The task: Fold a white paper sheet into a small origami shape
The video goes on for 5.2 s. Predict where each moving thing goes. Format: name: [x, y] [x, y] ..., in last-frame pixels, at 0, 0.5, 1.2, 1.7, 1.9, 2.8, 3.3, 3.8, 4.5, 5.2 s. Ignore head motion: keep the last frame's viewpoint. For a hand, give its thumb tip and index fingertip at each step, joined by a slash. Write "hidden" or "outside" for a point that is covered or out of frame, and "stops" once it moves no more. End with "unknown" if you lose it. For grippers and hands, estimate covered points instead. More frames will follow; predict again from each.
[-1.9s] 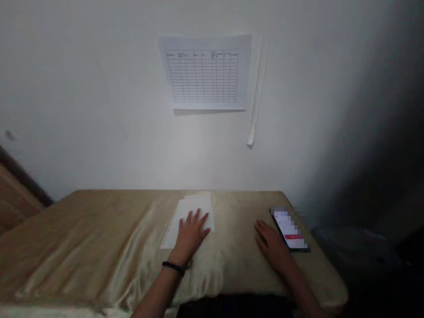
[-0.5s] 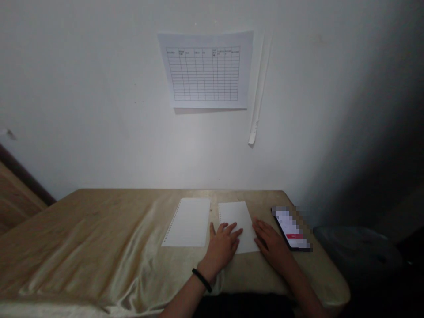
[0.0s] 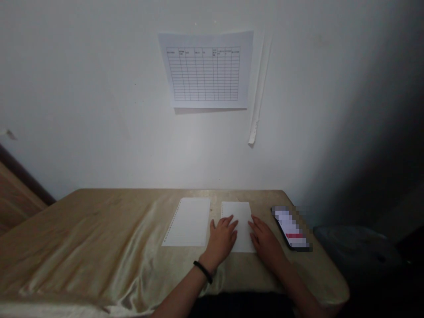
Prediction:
white hole-punched paper sheet: [238, 226] [238, 226] [238, 231] [239, 231] [239, 231] [237, 225] [234, 221] [235, 218] [238, 211] [235, 213]
left hand: [235, 231]/[239, 221] [233, 230]/[232, 216] [234, 221]/[233, 210] [238, 223]/[234, 209] [237, 223]/[230, 208] [233, 229]/[231, 215] [230, 243]/[230, 217] [231, 232]/[230, 220] [228, 217]/[227, 213] [226, 218]/[230, 210]
right hand: [252, 233]/[247, 223] [249, 229]/[247, 217] [246, 225]/[243, 211] [242, 220]/[241, 208] [242, 219]/[245, 207] [250, 219]/[244, 214] [253, 226]/[243, 219] [254, 226]/[244, 220] [251, 214]/[250, 215] [248, 216]/[246, 216]

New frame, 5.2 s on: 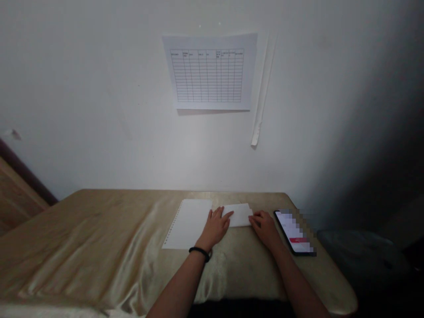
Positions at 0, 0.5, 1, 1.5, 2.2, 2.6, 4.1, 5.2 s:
left hand: [229, 221]/[232, 213] [232, 225]/[232, 217] [230, 221]/[232, 214] [229, 220]/[231, 213] [229, 220]/[231, 212] [229, 219]/[231, 212] [235, 225]/[230, 211] [225, 233]/[222, 214]
right hand: [251, 219]/[248, 219] [250, 220]/[248, 223] [250, 221]/[247, 219] [250, 220]/[246, 217] [250, 220]/[246, 216] [250, 219]/[246, 216] [247, 223]/[239, 216] [243, 226]/[239, 217]

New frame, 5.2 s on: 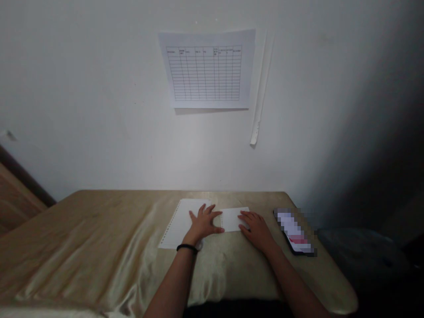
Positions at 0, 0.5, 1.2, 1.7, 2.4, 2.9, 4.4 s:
left hand: [224, 233]/[221, 213] [225, 229]/[223, 214] [224, 231]/[223, 212] [220, 234]/[223, 212] [223, 233]/[224, 213] [220, 233]/[225, 216] [222, 221]/[222, 214]
right hand: [242, 226]/[238, 216] [241, 226]/[236, 218] [238, 229]/[235, 219] [235, 230]/[235, 219] [233, 229]/[234, 220] [230, 230]/[234, 219] [248, 218]/[246, 209]

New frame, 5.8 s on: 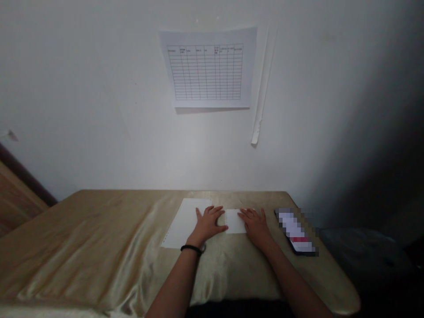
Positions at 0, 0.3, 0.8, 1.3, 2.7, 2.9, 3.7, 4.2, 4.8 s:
left hand: [227, 229]/[226, 213] [227, 229]/[226, 210] [228, 229]/[226, 211] [226, 221]/[226, 212] [226, 221]/[226, 210] [226, 220]/[226, 210] [225, 219]/[226, 210] [226, 224]/[226, 211] [227, 231]/[226, 213]
right hand: [248, 222]/[238, 214] [244, 221]/[238, 214] [242, 221]/[231, 212] [240, 221]/[230, 211] [231, 220]/[228, 210] [231, 219]/[228, 210] [234, 221]/[229, 217] [235, 222]/[229, 217] [233, 225]/[229, 217]

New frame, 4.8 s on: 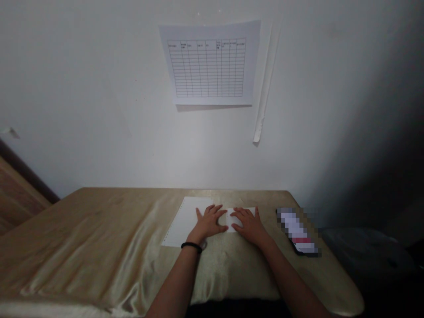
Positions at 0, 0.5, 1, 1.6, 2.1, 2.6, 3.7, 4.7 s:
left hand: [228, 229]/[228, 212] [227, 232]/[227, 212] [230, 220]/[229, 210] [227, 209]/[224, 208] stops
right hand: [234, 224]/[230, 216] [239, 217]/[235, 210] [246, 207]/[244, 208] [247, 205]/[247, 203] [247, 205]/[245, 207] [248, 206]/[245, 207] [250, 203]/[249, 205] [248, 205]/[248, 203]

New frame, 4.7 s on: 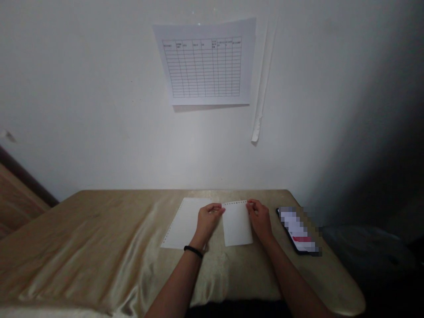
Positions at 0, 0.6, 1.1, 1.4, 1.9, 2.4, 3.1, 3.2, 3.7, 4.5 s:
left hand: [225, 209]/[223, 207] [222, 210]/[221, 207] [222, 215]/[226, 206] [223, 216]/[228, 215] [224, 220]/[227, 216] [226, 231]/[228, 216] [225, 247]/[227, 215] unknown
right hand: [247, 206]/[247, 203] [246, 211]/[245, 208] [245, 217]/[242, 216] [245, 215]/[241, 218] [248, 223]/[242, 219] [252, 241]/[244, 217] [253, 228]/[247, 229] [252, 231]/[247, 232] [249, 219]/[247, 218] [249, 213]/[245, 212]

